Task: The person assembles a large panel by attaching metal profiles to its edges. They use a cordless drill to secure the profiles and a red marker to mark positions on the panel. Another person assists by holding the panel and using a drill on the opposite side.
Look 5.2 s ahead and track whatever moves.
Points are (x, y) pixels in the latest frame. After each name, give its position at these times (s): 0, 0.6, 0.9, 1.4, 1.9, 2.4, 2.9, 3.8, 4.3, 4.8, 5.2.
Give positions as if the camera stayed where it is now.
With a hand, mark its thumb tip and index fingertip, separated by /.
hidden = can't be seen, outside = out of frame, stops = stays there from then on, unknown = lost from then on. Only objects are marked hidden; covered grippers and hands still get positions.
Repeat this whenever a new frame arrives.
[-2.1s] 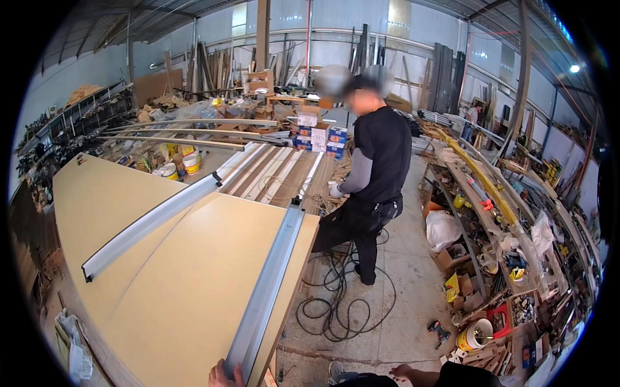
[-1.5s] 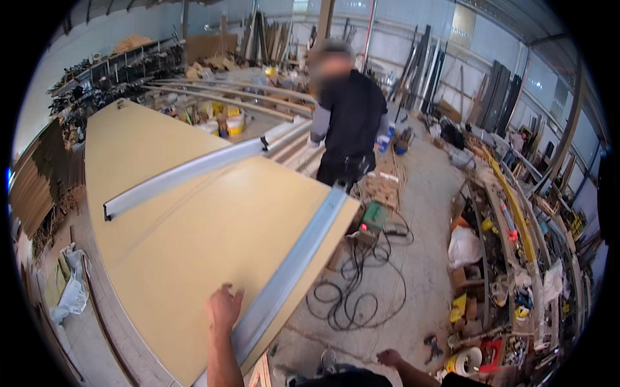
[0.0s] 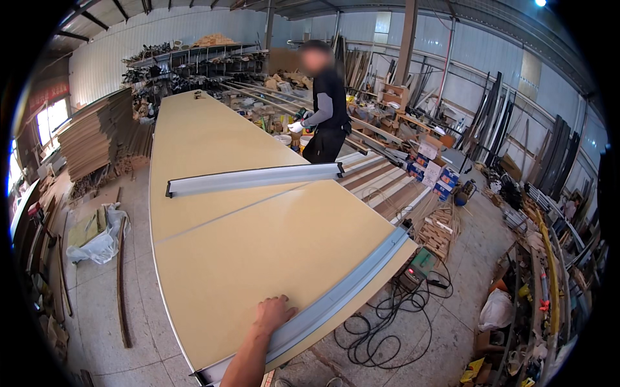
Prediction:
red pencil: hidden hidden hidden hidden hidden hidden hidden hidden (394, 321) (284, 320) (216, 269)
left hand: (296, 310)/(286, 301) (299, 310)/(289, 300) (299, 309)/(289, 300) (300, 310)/(289, 300) (299, 310)/(289, 299) (299, 310)/(289, 301) (300, 310)/(289, 300) (245, 303)/(240, 299) outside outside outside
right hand: outside outside outside outside outside outside outside outside (380, 318)/(378, 314) (264, 313)/(270, 301) (203, 270)/(214, 263)

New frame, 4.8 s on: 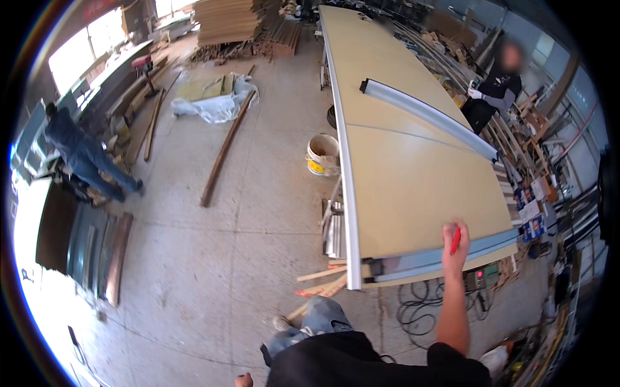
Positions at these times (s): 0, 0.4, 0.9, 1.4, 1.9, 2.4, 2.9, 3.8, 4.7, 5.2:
silver metal profile with black end caps: (438, 118) (438, 118) (438, 118) (435, 129) (414, 66) (385, 13) (348, 3) (304, 4) outside outside
red pencil: (455, 240) (408, 174) hidden hidden hidden (364, 39) (338, 18) (315, 9) (325, 2) (327, 2)
left hand: (251, 372)/(247, 374) (201, 295)/(200, 300) (201, 242)/(202, 249) (219, 136)/(216, 142) (247, 109)/(245, 113) (272, 59)/(270, 63) (299, 22)/(299, 24) (295, 10)/(297, 14) (301, 2)/(305, 4) outside/(309, 0)
right hand: (445, 227)/(450, 221) (396, 168)/(403, 168) (394, 112)/(401, 127) (423, 131)/(428, 139) (379, 98)/(386, 103) (360, 41)/(367, 42) (335, 19)/(340, 17) (315, 10)/(315, 9) (322, 4)/(326, 3) (324, 2)/(329, 3)

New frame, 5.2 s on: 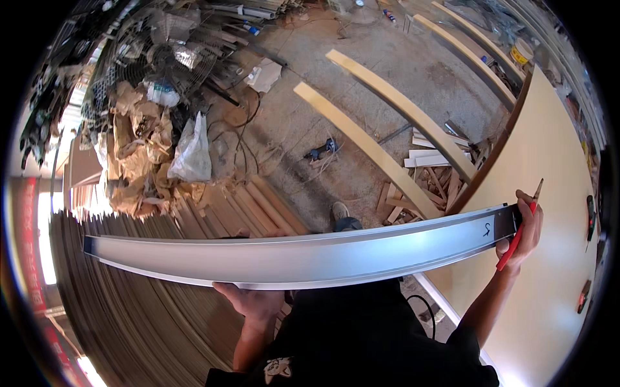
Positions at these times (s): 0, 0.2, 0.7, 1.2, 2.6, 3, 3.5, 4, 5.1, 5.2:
silver metal profile with black end caps: (295, 261) (278, 180) (278, 59) (296, 16) (479, 137) (477, 155) (477, 143) (489, 121) stops
red pencil: (519, 228) (528, 191) (430, 232) (299, 209) (317, 76) (317, 109) (335, 105) (471, 130) (484, 146) (484, 146)
left hand: (205, 287)/(238, 236) (188, 202)/(230, 163) (240, 37)/(275, 32) outside/(313, 3) (495, 118)/(485, 128) (494, 138)/(484, 145) (481, 144)/(472, 148) (486, 131)/(476, 138) (492, 113)/(489, 119) (492, 113)/(489, 119)
right hand: (501, 242)/(523, 202) (524, 181)/(532, 167) (456, 213)/(464, 220) (332, 203)/(342, 217) (329, 84)/(316, 93) (330, 117)/(319, 130) (347, 114)/(339, 130) (485, 128)/(486, 135) (492, 138)/(490, 144) (493, 137)/(491, 144)

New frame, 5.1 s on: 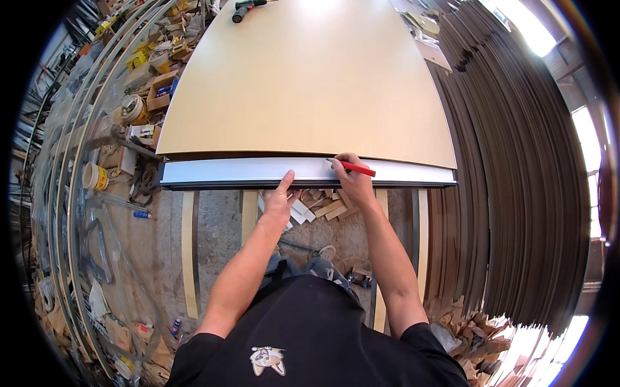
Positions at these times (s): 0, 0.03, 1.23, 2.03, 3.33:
silver metal profile with black end caps: (308, 172) (309, 171) (311, 171) (321, 176) (395, 193)
red pencil: (353, 166) (352, 167) (347, 165) (359, 178) (435, 349)
left hand: (292, 174)/(286, 173) (292, 174)/(286, 173) (290, 174)/(285, 173) (307, 173)/(311, 174) (382, 160)/(370, 197)
right hand: (335, 162)/(337, 160) (334, 162)/(336, 160) (333, 160)/(334, 158) (348, 165)/(348, 156) (387, 326)/(400, 325)

